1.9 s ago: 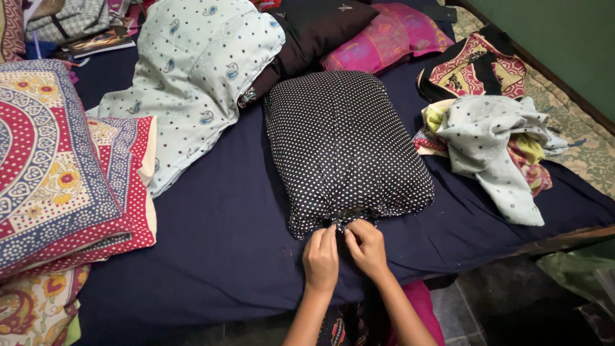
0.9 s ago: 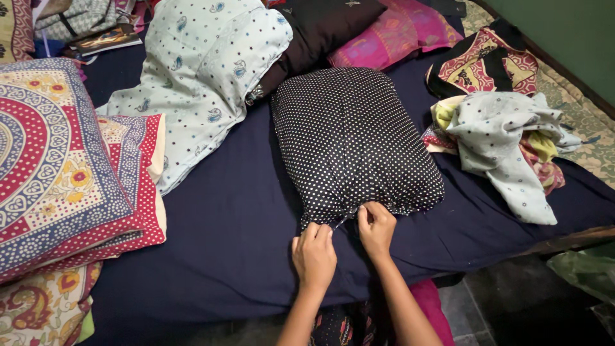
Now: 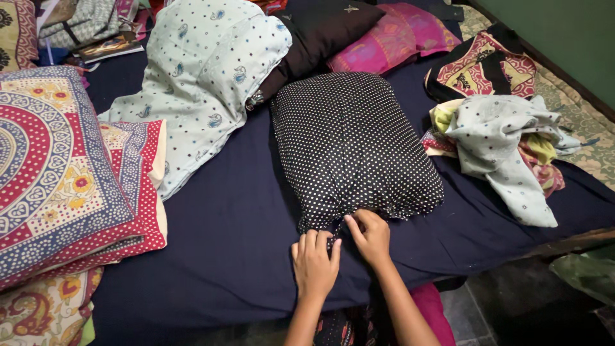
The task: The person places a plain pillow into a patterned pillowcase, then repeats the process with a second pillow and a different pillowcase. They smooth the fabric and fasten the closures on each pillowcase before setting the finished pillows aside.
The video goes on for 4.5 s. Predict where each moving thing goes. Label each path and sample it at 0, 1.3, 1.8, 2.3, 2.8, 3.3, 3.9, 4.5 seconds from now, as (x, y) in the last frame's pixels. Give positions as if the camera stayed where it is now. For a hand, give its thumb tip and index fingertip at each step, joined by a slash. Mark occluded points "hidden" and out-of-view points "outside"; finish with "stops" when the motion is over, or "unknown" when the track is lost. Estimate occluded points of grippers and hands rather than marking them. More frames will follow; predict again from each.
black polka-dot pillow: (353, 149) (356, 155) (366, 211) (374, 212) (372, 215) (300, 203) (52, 142) (68, 75)
left hand: (338, 240)/(329, 237) (287, 203)/(304, 188) (278, 210)/(302, 203) (308, 212)/(309, 204) (311, 236)/(312, 224) (250, 239)/(240, 212) (17, 223)/(3, 212) (35, 169)/(25, 164)
right hand: (348, 216)/(355, 221) (366, 210)/(363, 201) (411, 297)/(406, 274) (458, 291)/(458, 257) (423, 289)/(456, 271) (395, 304)/(402, 276) (222, 220)/(213, 183) (303, 208)/(306, 189)

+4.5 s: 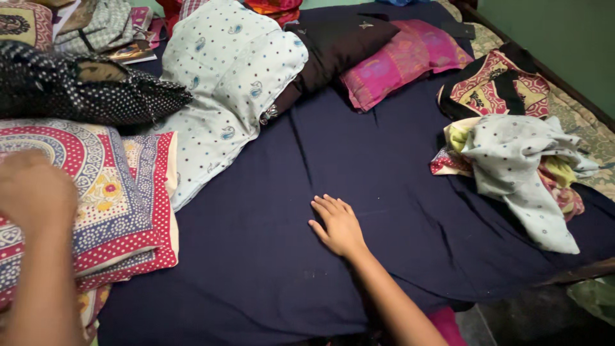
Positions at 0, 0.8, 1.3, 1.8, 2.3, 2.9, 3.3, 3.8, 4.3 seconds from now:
light blue paisley pillow: (221, 91) (223, 90) (228, 87) (242, 121) (288, 208) (295, 209) (299, 213) (347, 219) (346, 224)
left hand: (51, 177)/(41, 172) (192, 173)/(190, 177) (193, 181)/(192, 184) (244, 213)/(233, 222) (389, 302)/(377, 308) (250, 168)/(221, 183) (251, 171)/(239, 165) (305, 173)/(293, 164) (301, 171)/(296, 177)
right hand: (312, 221)/(315, 202) (317, 217)/(318, 207) (319, 210)/(320, 206) (318, 205)/(320, 200) (372, 192)/(346, 187) (354, 203)/(347, 197) (360, 210)/(351, 200) (392, 195)/(374, 179) (434, 192)/(416, 183)

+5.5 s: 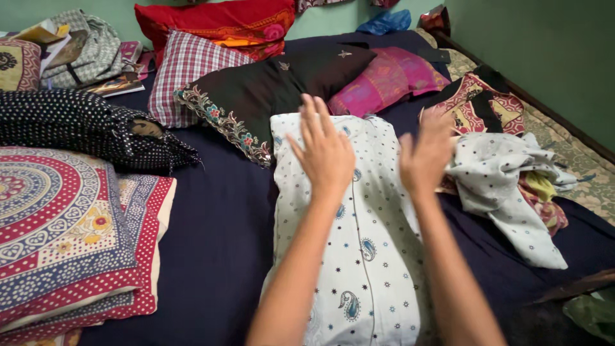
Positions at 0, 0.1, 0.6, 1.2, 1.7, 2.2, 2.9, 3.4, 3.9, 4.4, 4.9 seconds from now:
red, yellow and black patterned pillowcase: (478, 107) (478, 107) (478, 107) (478, 107) (478, 107) (478, 107) (478, 107) (466, 111) (381, 161) (354, 170) (348, 141)
bundle of pale blue and multicolored cloths: (500, 184) (500, 184) (500, 184) (534, 192) (535, 189) stops
left hand: (341, 146)/(319, 113) (358, 166)/(342, 138) (356, 188)/(347, 170) (355, 187)/(345, 169) (351, 187)/(342, 170) (348, 189)/(340, 172) (345, 187)/(338, 170) (349, 188)/(341, 169) (332, 193)/(324, 172) (326, 176)/(320, 160) (294, 173)/(288, 161)
right hand: (401, 144)/(422, 120) (373, 172)/(379, 152) (384, 172)/(389, 155) (460, 182)/(476, 176) (445, 169)/(454, 144) (448, 160)/(447, 143) (450, 156)/(453, 155) (397, 108)/(389, 111) (312, 162)/(293, 139) (371, 168)/(375, 160) (423, 106)/(415, 92)

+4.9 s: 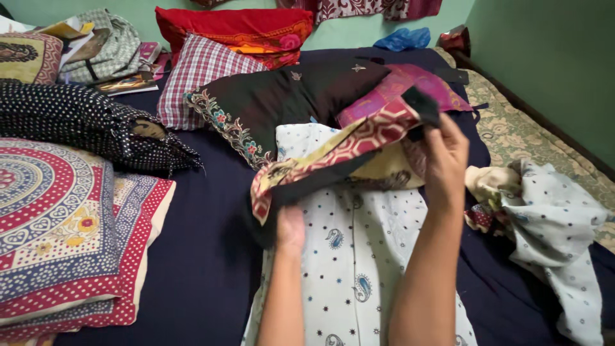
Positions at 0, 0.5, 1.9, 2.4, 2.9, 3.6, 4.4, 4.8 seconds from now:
red, yellow and black patterned pillowcase: (346, 159) (348, 181) (325, 178) (415, 211) (426, 73) (381, 152) (367, 155) (363, 153)
left hand: (292, 187)/(287, 174) (270, 202)/(253, 192) (235, 209)/(226, 196) (307, 233)/(310, 216) (320, 54)/(303, 40) (329, 174)/(329, 170) (304, 172)/(308, 151) (312, 181)/(318, 158)
right hand: (427, 127)/(420, 112) (416, 120)/(411, 104) (393, 184)/(394, 165) (550, 149)/(551, 145) (465, 151)/(484, 136) (346, 181)/(347, 186) (344, 175)/(346, 170) (356, 177)/(354, 170)

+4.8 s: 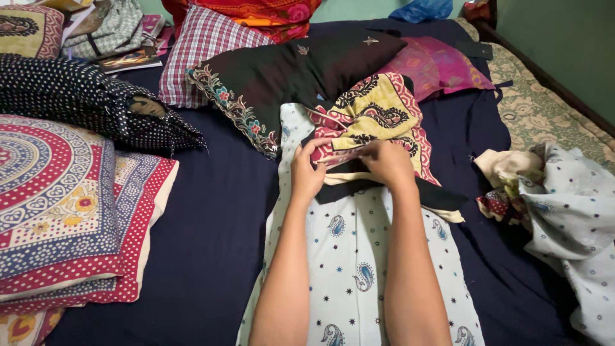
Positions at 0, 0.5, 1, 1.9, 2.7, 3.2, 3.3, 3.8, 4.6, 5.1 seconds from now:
light blue paisley pillow: (356, 235) (356, 235) (356, 235) (356, 235) (356, 235) (356, 235) (356, 235) (362, 236) (386, 227) (460, 225)
red, yellow and black patterned pillowcase: (373, 135) (359, 131) (364, 131) (373, 138) (364, 116) (346, 128) (346, 129) (280, 148) (279, 174) (274, 190)
left hand: (319, 163)/(325, 139) (271, 154)/(271, 139) (301, 152)/(295, 145) (307, 172)/(307, 165) (293, 151)/(277, 129) (277, 161)/(269, 139) (277, 163)/(270, 139) (206, 186)/(177, 186) (239, 205)/(227, 194) (221, 224)/(206, 201)
right hand: (365, 159)/(362, 153) (398, 163)/(401, 158) (407, 156)/(413, 153) (421, 162)/(456, 147) (411, 140)/(422, 124) (388, 154)/(394, 150) (388, 154)/(393, 150) (384, 172)/(420, 158) (480, 143)/(480, 137) (545, 246)/(584, 250)

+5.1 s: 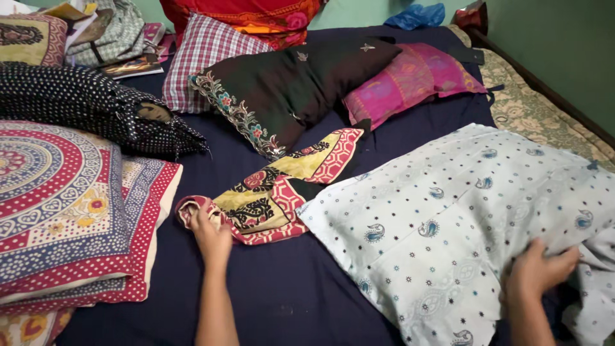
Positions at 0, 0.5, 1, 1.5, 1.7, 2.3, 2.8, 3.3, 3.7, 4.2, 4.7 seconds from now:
light blue paisley pillow: (456, 223) (456, 221) (456, 216) (422, 238) (422, 240) (429, 241) stops
red, yellow and black patterned pillowcase: (274, 190) (271, 184) (264, 171) (280, 173) (279, 173) (305, 178) (304, 176) (244, 164) (216, 102) (277, 171) (271, 172)
left hand: (222, 224)/(207, 202) (298, 227)/(290, 191) (234, 102)/(250, 104) (306, 194)/(297, 178) (294, 198)/(285, 191) (301, 216)/(296, 195) (217, 224)/(205, 203) (98, 124)/(132, 128) (323, 48)/(305, 2) (315, 208)/(304, 187) (254, 193)/(262, 189)
right hand: (540, 243)/(577, 246) (489, 301)/(467, 275) (428, 279)/(442, 254) (367, 309)/(369, 295) (366, 315)/(367, 295) (337, 213)/(340, 176) (387, 137)/(384, 130) (309, 184)/(302, 195) (296, 171)/(295, 182) (338, 200)/(337, 195) (330, 160)/(331, 149)

